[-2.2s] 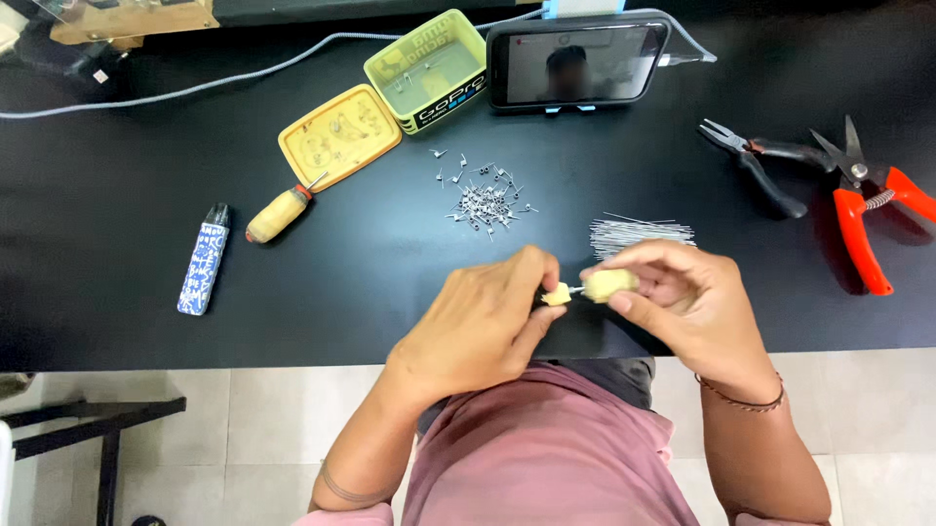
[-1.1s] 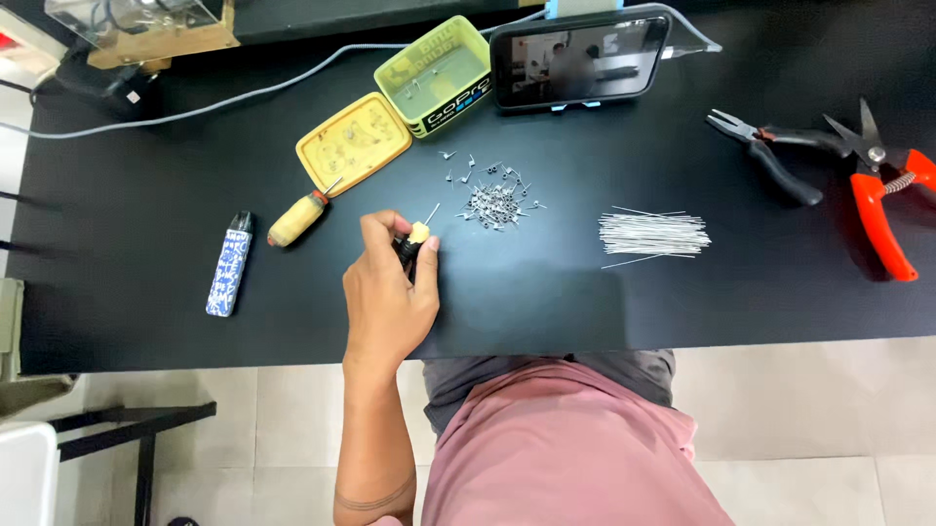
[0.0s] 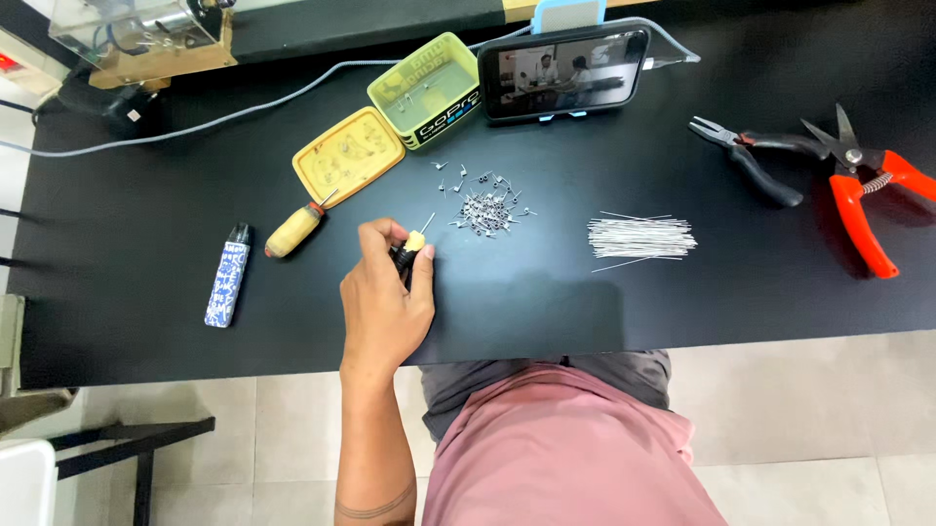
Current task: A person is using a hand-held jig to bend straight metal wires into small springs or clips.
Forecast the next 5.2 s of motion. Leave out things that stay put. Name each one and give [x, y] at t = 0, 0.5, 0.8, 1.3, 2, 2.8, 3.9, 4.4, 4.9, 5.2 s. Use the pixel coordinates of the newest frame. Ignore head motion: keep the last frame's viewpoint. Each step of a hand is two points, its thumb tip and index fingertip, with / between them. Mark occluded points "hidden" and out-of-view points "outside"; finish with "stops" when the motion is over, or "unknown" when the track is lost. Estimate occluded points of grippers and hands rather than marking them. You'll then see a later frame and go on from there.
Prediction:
black-handled jig with yellow tip and metal pin: [411, 245] [412, 246] [438, 268] [482, 282] [541, 352] [539, 342] [545, 309] [554, 312] stops
yellow-handled winding tool: hidden hidden hidden hidden [688, 340] [656, 342] [585, 302] [594, 302] [591, 297] [596, 305]
short metal wire: hidden hidden hidden hidden [595, 341] [567, 339] [560, 305] [565, 305] [570, 306] [573, 306]
left hand: [423, 251]/[402, 240] [426, 250]/[400, 237] [456, 276]/[425, 262] [500, 294]/[475, 276] [542, 360]/[550, 339] [544, 352]/[554, 330] [551, 320]/[556, 302] [553, 321]/[571, 293] [550, 316]/[572, 286] [550, 321]/[581, 289]

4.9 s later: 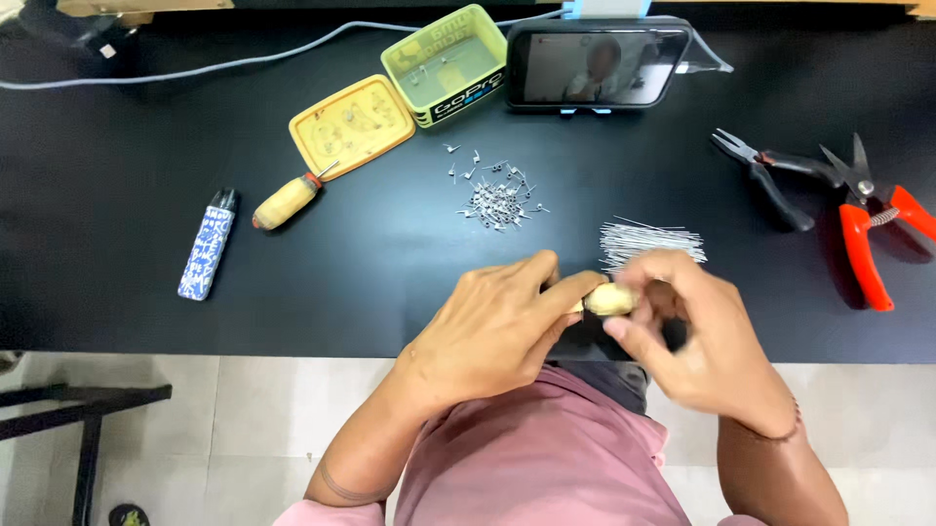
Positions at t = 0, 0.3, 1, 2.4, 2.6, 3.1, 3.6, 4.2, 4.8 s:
black-handled jig with yellow tip and metal pin: [576, 307] [579, 312] [571, 302] [483, 224] [495, 243] [506, 272] [515, 283] [533, 303] [588, 372]
yellow-handled winding tool: [610, 300] [617, 308] [609, 296] hidden hidden hidden hidden [728, 316] [705, 366]
short metal wire: hidden hidden hidden hidden hidden hidden hidden [669, 289] [613, 370]
left hand: [569, 316]/[595, 286] [569, 321]/[606, 291] [567, 307]/[587, 283] [478, 241]/[477, 218] [501, 258]/[493, 233] [522, 288]/[504, 260] [529, 299]/[513, 272] [542, 321]/[540, 288] [595, 379]/[597, 363]
right hand: [612, 308]/[614, 275] [642, 271]/[641, 332] [611, 314]/[622, 286] [664, 280]/[660, 267] [671, 278]/[666, 272] [663, 279]/[662, 275] [674, 274]/[668, 275] [677, 291]/[671, 290] [642, 340]/[626, 357]

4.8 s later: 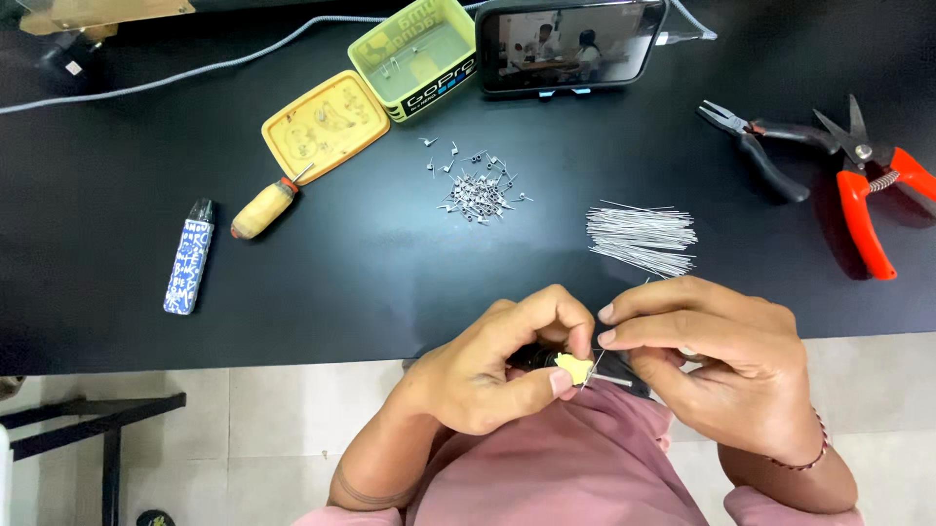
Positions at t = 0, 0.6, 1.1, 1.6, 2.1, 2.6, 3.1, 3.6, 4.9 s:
black-handled jig with yellow tip and metal pin: [567, 367] [562, 322] [552, 305] [559, 299] [581, 307] [576, 303] [573, 296] [573, 294] [482, 251]
yellow-handled winding tool: [690, 352] [688, 349] [638, 294] [606, 294] [621, 297] [610, 295] [605, 288] [610, 283] [691, 280]
short metal wire: [597, 361] [583, 331] [587, 308] [577, 297] hidden hidden hidden hidden hidden
left hand: [574, 373]/[577, 356] [566, 337]/[586, 313] [562, 320]/[568, 296] [568, 314]/[571, 291] [579, 315]/[612, 279] [569, 305]/[603, 275] [567, 302]/[601, 269] [566, 298]/[599, 264] [490, 268]/[472, 246]
right hand: [626, 327]/[608, 348] [614, 332]/[603, 333] [641, 320]/[660, 288] [620, 309]/[617, 285] [639, 287]/[647, 302] [623, 279]/[643, 296] [624, 273]/[604, 270] [625, 274]/[610, 260] [658, 261]/[653, 262]

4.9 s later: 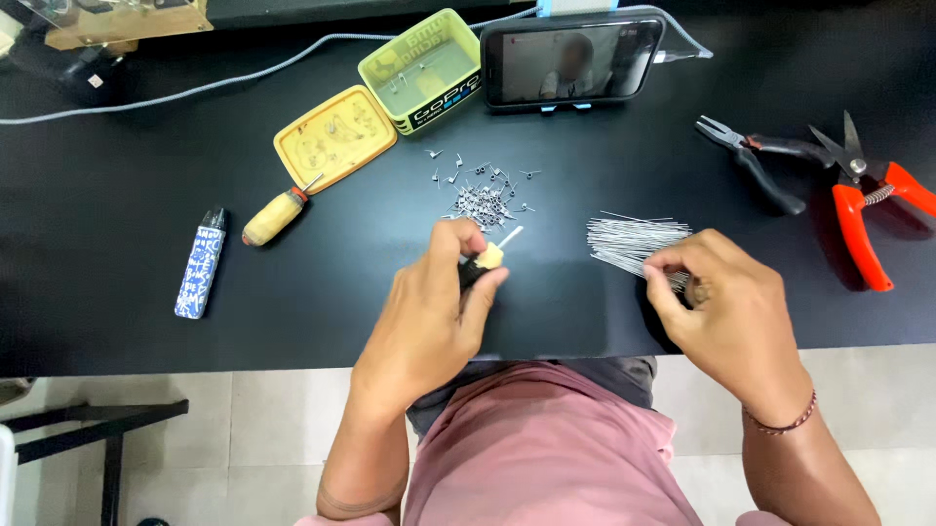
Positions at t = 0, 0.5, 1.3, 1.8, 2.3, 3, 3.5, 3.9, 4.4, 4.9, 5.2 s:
black-handled jig with yellow tip and metal pin: [487, 259] [561, 358] [572, 371] [568, 340] [554, 315] [565, 308] [572, 306] stops
yellow-handled winding tool: [690, 289] [702, 323] [696, 343] [692, 357] [641, 301] [610, 303] [613, 301] [611, 296] [611, 291] [607, 289] [612, 294]
short metal wire: hidden [605, 312] [600, 366] [589, 349] [589, 328] [590, 350] [583, 319] [583, 313] [583, 306] [580, 300] [585, 295]
left hand: [495, 275]/[477, 253] [566, 370]/[568, 348] [578, 381]/[581, 364] [572, 354]/[595, 330] [564, 331]/[571, 310] [573, 322]/[578, 296] [571, 311]/[584, 287] [569, 310]/[591, 284] [567, 306]/[591, 278] [562, 299]/[579, 277] [563, 298]/[577, 280]
right hand: [658, 270]/[654, 271] [646, 295]/[626, 303] [632, 332]/[613, 350] [623, 335]/[608, 344] [647, 326]/[656, 301] [617, 316]/[621, 289] [615, 319]/[624, 291] [620, 293]/[607, 274] [611, 301]/[612, 270] [610, 308]/[623, 278] [627, 264]/[627, 314]

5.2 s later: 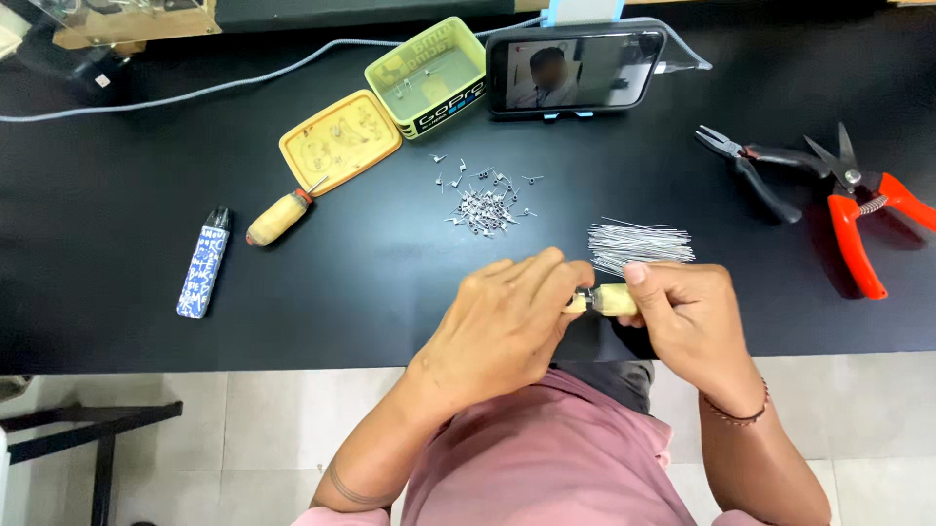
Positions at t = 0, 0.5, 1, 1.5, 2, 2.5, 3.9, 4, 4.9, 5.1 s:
black-handled jig with yellow tip and metal pin: [575, 304] [479, 245] [514, 272] [576, 367] [577, 362] [563, 313] [580, 309] stops
yellow-handled winding tool: [614, 300] [681, 286] [688, 319] [696, 364] [693, 362] hidden [618, 303] [617, 301] [624, 305] [626, 303]
short metal wire: hidden hidden hidden [602, 371] [601, 358] [600, 333] [594, 330] [596, 335] [591, 266] [599, 257]
left hand: [566, 302]/[580, 285] [464, 259]/[461, 249] [525, 290]/[513, 251] [581, 372]/[585, 357] [583, 369]/[586, 354] [566, 326]/[580, 306] [578, 317]/[608, 285] [580, 317]/[603, 272] [602, 323]/[617, 264] [593, 317]/[628, 279]
right hand: [629, 270]/[629, 319] [663, 280]/[653, 272] [649, 289]/[642, 292] [635, 335]/[613, 345] [632, 333]/[611, 345] [618, 345]/[596, 324] [634, 318]/[630, 277] [628, 327]/[633, 292] [645, 300]/[648, 308] [643, 301]/[647, 305]

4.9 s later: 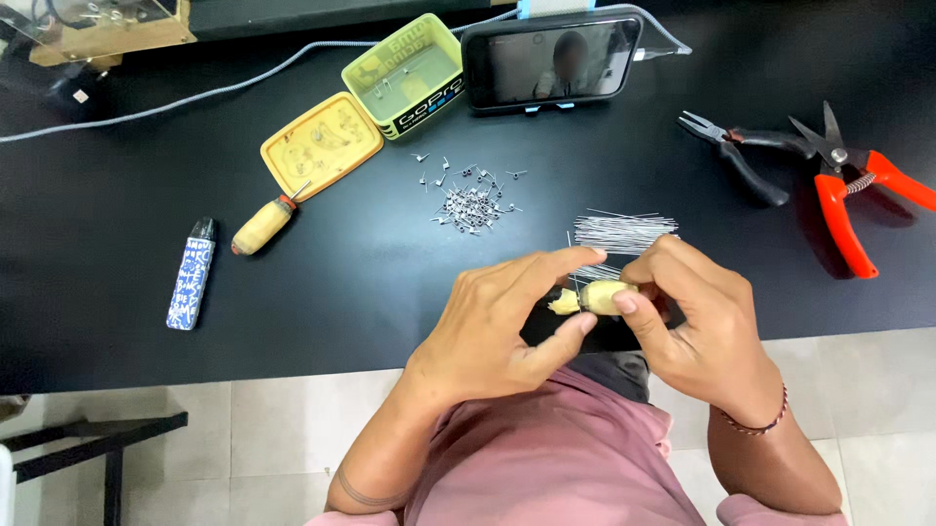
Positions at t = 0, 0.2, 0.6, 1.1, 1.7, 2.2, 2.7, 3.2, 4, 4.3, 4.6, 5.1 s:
black-handled jig with yellow tip and metal pin: [563, 302] [563, 301] [569, 308] [568, 306] [561, 300] [561, 298] [559, 299] hidden hidden [567, 298] [504, 262] [467, 255]
yellow-handled winding tool: [605, 298] [607, 297] [608, 305] [608, 302] [601, 295] [601, 295] [596, 291] [613, 299] [614, 295] [608, 291] [669, 278] hidden
short metal wire: [570, 260] [578, 251] [581, 257] [581, 265] [575, 292] [576, 283] [572, 295] [577, 293] [584, 291] [582, 296] [522, 255] hidden
left hand: [583, 318]/[596, 258] [575, 312]/[607, 272] [572, 318]/[616, 281] [567, 316]/[574, 297] [561, 304]/[572, 284] [565, 304]/[564, 277] [563, 306]/[597, 270] [569, 305]/[600, 289] [559, 289]/[561, 309] [563, 309]/[554, 306] [522, 282]/[489, 256] [492, 268]/[462, 256]
right hand: [625, 292]/[631, 300] [623, 294]/[629, 297] [626, 297]/[612, 290] [623, 259]/[645, 328] [621, 254]/[626, 322] [615, 266]/[631, 315] [600, 316]/[607, 281] [630, 248]/[615, 307] [630, 253]/[626, 322] [610, 294]/[604, 281] [638, 281]/[628, 267] [639, 284]/[634, 287]

